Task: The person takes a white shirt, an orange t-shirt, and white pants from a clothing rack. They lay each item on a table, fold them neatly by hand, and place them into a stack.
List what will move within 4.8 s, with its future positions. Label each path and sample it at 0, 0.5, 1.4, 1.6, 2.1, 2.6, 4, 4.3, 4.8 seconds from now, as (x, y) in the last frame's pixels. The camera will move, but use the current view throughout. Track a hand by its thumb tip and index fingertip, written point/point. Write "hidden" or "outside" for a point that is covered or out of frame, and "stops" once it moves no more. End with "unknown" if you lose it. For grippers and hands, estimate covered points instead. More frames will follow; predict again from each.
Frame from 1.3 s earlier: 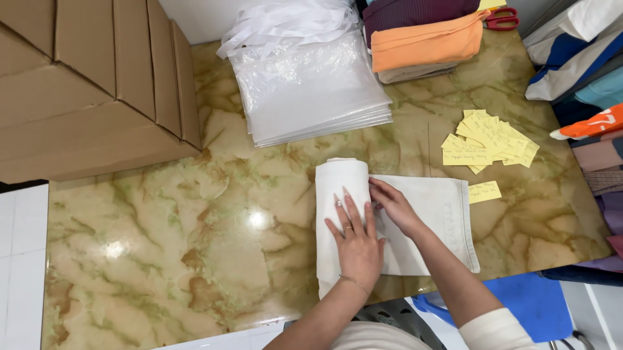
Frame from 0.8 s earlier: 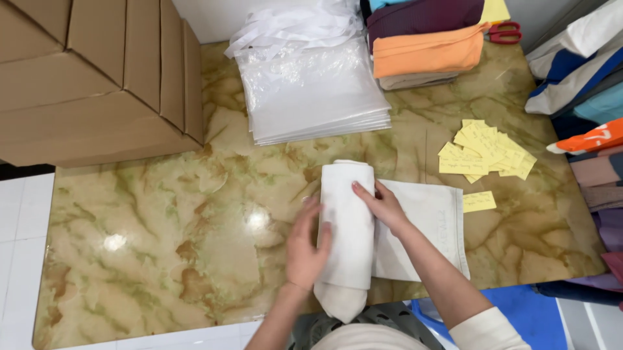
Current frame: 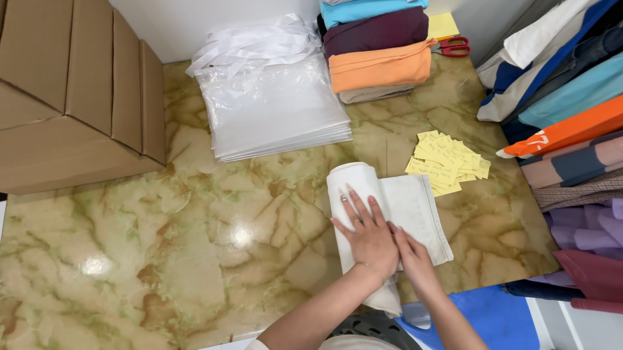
white pants: (372, 228) (377, 230) (424, 220) (426, 223) (423, 228) (373, 219) (387, 8) (381, 15) (381, 15)
left hand: (394, 228)/(371, 198) (372, 216)/(369, 191) (459, 229)/(447, 201) (432, 236)/(435, 198) (410, 214)/(393, 216) (358, 211)/(355, 208) (324, 165)/(324, 164) (329, 169)/(328, 166) (370, 189)/(371, 182)
right hand: (398, 229)/(388, 223) (371, 258)/(388, 219) (462, 228)/(470, 208) (441, 253)/(459, 221) (424, 220)/(441, 217) (380, 219)/(402, 213) (389, 12)/(391, 25) (394, 39)/(403, 38) (452, 195)/(440, 186)

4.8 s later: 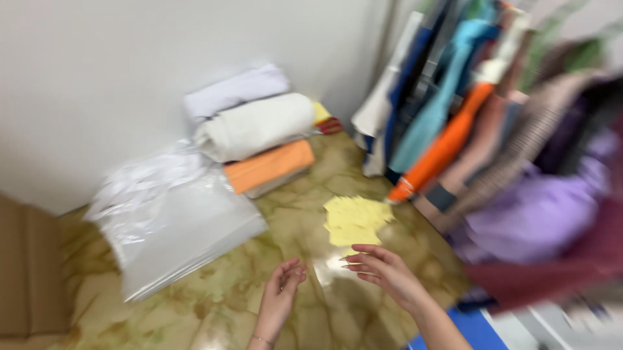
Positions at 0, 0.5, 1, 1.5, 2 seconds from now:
white patterned garment on a blue hanger: (573, 313) (573, 313) (573, 313) outside outside
left hand: (297, 272)/(299, 263) (351, 333)/(353, 317) (507, 286)/(499, 260) outside outside
right hand: (362, 256)/(352, 249) outside outside outside outside

